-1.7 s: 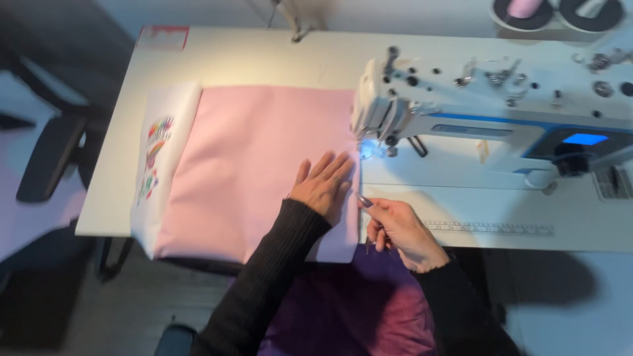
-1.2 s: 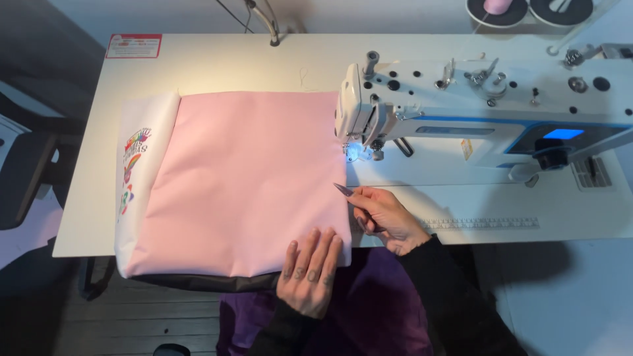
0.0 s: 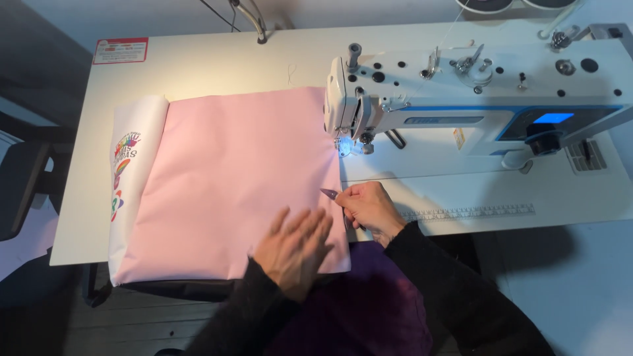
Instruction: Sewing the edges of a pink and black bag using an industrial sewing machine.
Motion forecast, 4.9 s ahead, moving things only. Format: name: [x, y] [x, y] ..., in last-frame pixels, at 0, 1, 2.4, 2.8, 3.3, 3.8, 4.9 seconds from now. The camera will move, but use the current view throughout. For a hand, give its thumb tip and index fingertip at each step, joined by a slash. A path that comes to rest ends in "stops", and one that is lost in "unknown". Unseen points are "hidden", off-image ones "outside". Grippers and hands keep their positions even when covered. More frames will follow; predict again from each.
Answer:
left hand: [327, 248]/[327, 214] [317, 195]/[332, 178] [328, 185]/[332, 166] [322, 178]/[334, 158] [322, 179]/[330, 155] [320, 175]/[330, 153] [317, 163]/[329, 143]
right hand: [337, 199]/[338, 208] [337, 198]/[340, 215] [349, 188]/[338, 169] [346, 190]/[334, 169] [344, 188]/[333, 167] [347, 185]/[334, 166] [349, 184]/[338, 168]

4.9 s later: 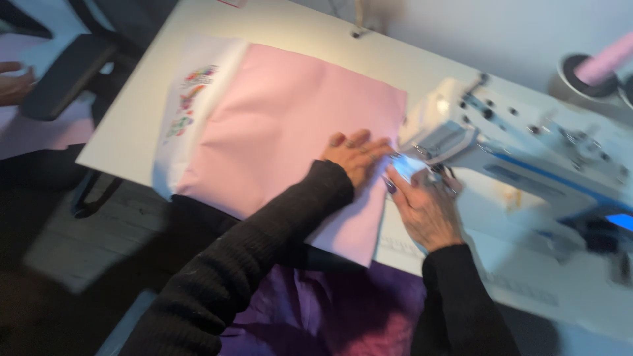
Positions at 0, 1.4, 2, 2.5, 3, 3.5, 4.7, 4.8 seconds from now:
pink and black bag with white printed panel: [277, 148] [289, 137] [286, 146] [292, 156] [291, 147] [289, 144] [302, 138] [300, 137]
left hand: [369, 159]/[389, 146] [376, 152]/[395, 138] [362, 168]/[374, 151] [372, 224]/[378, 196] [356, 235]/[352, 226] [350, 257]/[361, 222] [361, 216]/[371, 195] [367, 197]/[382, 181]
right hand: [393, 192]/[387, 173] [398, 190]/[391, 170] [395, 202]/[391, 182] [396, 209]/[392, 191] [413, 201]/[415, 187] [433, 199]/[439, 188] [386, 195]/[385, 206] [384, 194]/[386, 207]

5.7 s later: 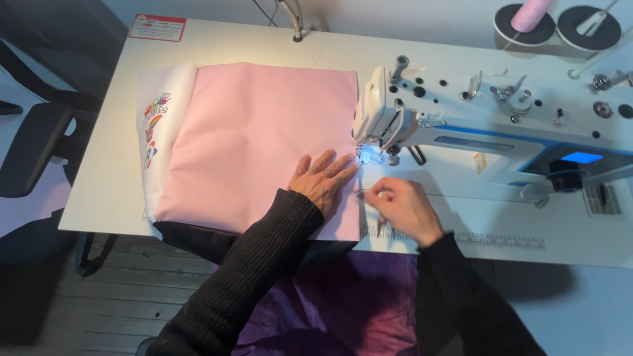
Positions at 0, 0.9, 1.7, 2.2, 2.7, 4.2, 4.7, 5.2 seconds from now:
pink and black bag with white printed panel: [254, 156] [256, 157] [256, 153] [256, 151] [258, 145] [266, 140] stops
left hand: [339, 188]/[356, 165] [341, 183]/[358, 164] [327, 175]/[347, 151] [327, 170]/[344, 147] [332, 161]/[346, 144] [346, 239]/[346, 196] [349, 239]/[351, 205] [351, 226]/[360, 202]
right hand: [364, 201]/[368, 207] [360, 211]/[350, 195] [362, 206]/[352, 190] [364, 198]/[353, 186] [364, 194]/[354, 182] [362, 188]/[358, 177] stops

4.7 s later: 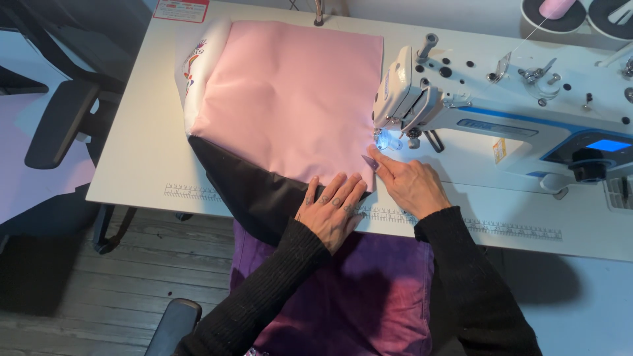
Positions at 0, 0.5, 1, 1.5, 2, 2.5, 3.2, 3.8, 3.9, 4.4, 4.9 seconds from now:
pink and black bag with white printed panel: [283, 117] [281, 116] [282, 111] [284, 107] [282, 103] [279, 103] [282, 96] stops
left hand: [360, 215]/[364, 181] [363, 203]/[373, 179] [363, 196]/[371, 176] [360, 193]/[368, 171] [360, 189]/[369, 169] [362, 190]/[369, 167] [362, 184]/[370, 164] [362, 180]/[372, 157] [362, 180]/[372, 157] [362, 175]/[372, 155] [363, 183]/[371, 155]

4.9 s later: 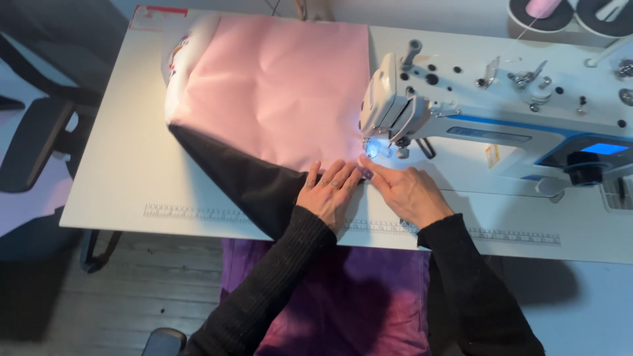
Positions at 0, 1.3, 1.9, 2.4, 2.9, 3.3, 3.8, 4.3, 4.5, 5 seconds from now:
pink and black bag with white printed panel: [267, 109] [268, 103] [268, 102] [269, 103] [264, 101] [265, 97] [266, 93] [261, 108] stops
left hand: [354, 197]/[361, 168] [347, 180]/[359, 158] [352, 172]/[359, 155] [347, 173]/[358, 156] [337, 176]/[357, 154] [342, 175]/[355, 151] [346, 168]/[357, 150] [341, 172]/[349, 151] [340, 172]/[352, 152] [340, 177]/[358, 153]
right hand: [374, 172]/[364, 163] [372, 172]/[364, 163] [369, 175]/[361, 164] [431, 165]/[407, 164] [434, 168]/[409, 170] [438, 169]/[408, 177] [439, 174]/[410, 187] [429, 173]/[402, 174] [433, 176]/[409, 172] [434, 183]/[410, 184]

